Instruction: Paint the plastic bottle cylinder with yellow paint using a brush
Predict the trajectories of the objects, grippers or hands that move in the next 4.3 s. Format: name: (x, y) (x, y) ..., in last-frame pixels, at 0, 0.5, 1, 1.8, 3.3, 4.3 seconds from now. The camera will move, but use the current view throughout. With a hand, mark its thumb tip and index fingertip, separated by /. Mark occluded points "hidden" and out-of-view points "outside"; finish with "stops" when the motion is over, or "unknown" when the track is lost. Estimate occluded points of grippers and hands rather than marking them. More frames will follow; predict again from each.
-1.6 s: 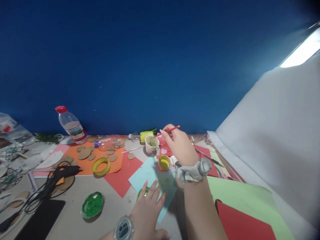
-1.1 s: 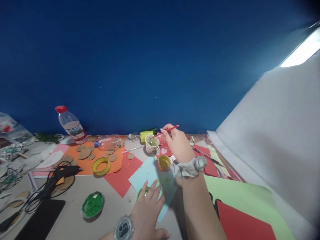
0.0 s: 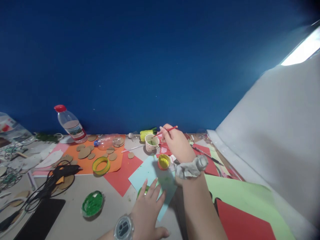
red-handled paintbrush: (165, 131) (165, 131) (166, 131) (166, 130) (164, 134) (181, 120)
right hand: (162, 127)/(163, 136) (165, 128)/(164, 133) (167, 129)/(165, 133) (164, 127)/(163, 132) (165, 132)/(160, 137) (185, 113)/(180, 121)

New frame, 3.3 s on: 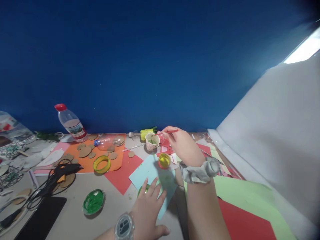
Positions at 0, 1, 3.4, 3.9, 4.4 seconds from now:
red-handled paintbrush: (165, 133) (182, 119) hidden hidden hidden
left hand: (174, 228)/(167, 191) (165, 199)/(168, 190) (161, 193)/(171, 188) (162, 192)/(173, 187) unknown
right hand: (166, 131)/(161, 136) (187, 112)/(181, 120) (174, 149)/(172, 143) unknown

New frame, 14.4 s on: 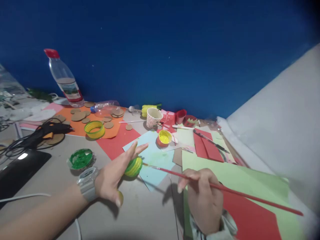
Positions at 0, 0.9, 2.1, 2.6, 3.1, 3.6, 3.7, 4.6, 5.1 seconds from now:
red-handled paintbrush: (213, 185) (191, 184) (194, 184) (203, 176) (209, 178) (213, 180) (213, 185) (209, 177) (206, 182)
green and yellow painted plastic bottle cylinder: (133, 166) (133, 164) (133, 165) (134, 170) (141, 175) (138, 168) stops
left hand: (118, 216)/(135, 140) (122, 223)/(140, 141) (124, 225)/(143, 143) (115, 239)/(144, 150) (130, 239)/(156, 161) (130, 202)/(149, 155) (131, 202)/(149, 155) (130, 208)/(149, 152) (129, 207)/(149, 153)
right hand: (204, 172)/(193, 177) (187, 182)/(178, 177) (188, 182)/(179, 179) (207, 166)/(197, 176) (214, 165)/(205, 178) (205, 170)/(192, 177) (202, 172)/(188, 178) (198, 168)/(187, 174) (195, 170)/(183, 175)

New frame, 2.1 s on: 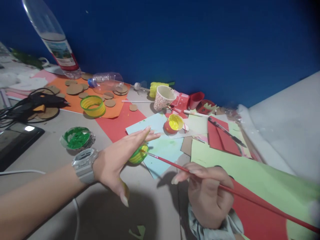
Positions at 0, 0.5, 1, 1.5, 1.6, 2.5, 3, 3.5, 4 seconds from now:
red-handled paintbrush: (220, 186) (231, 177) (241, 180) (247, 184) (247, 190) (238, 178) (235, 184) (235, 192) (232, 189)
green and yellow painted plastic bottle cylinder: (138, 153) (138, 158) (146, 165) (142, 156) (143, 156) (142, 154) stops
left hand: (124, 220)/(151, 127) (112, 232)/(152, 136) (130, 231)/(165, 150) (132, 195)/(157, 142) (132, 195)/(157, 141) (131, 201)/(157, 139) (130, 201)/(156, 139) unknown
right hand: (209, 180)/(198, 177) (238, 165)/(223, 176) (251, 165)/(235, 180) (235, 168)/(216, 176) (229, 170)/(209, 177) (221, 165)/(206, 170) (217, 166)/(201, 170) (218, 176)/(201, 178) (221, 177)/(204, 177)

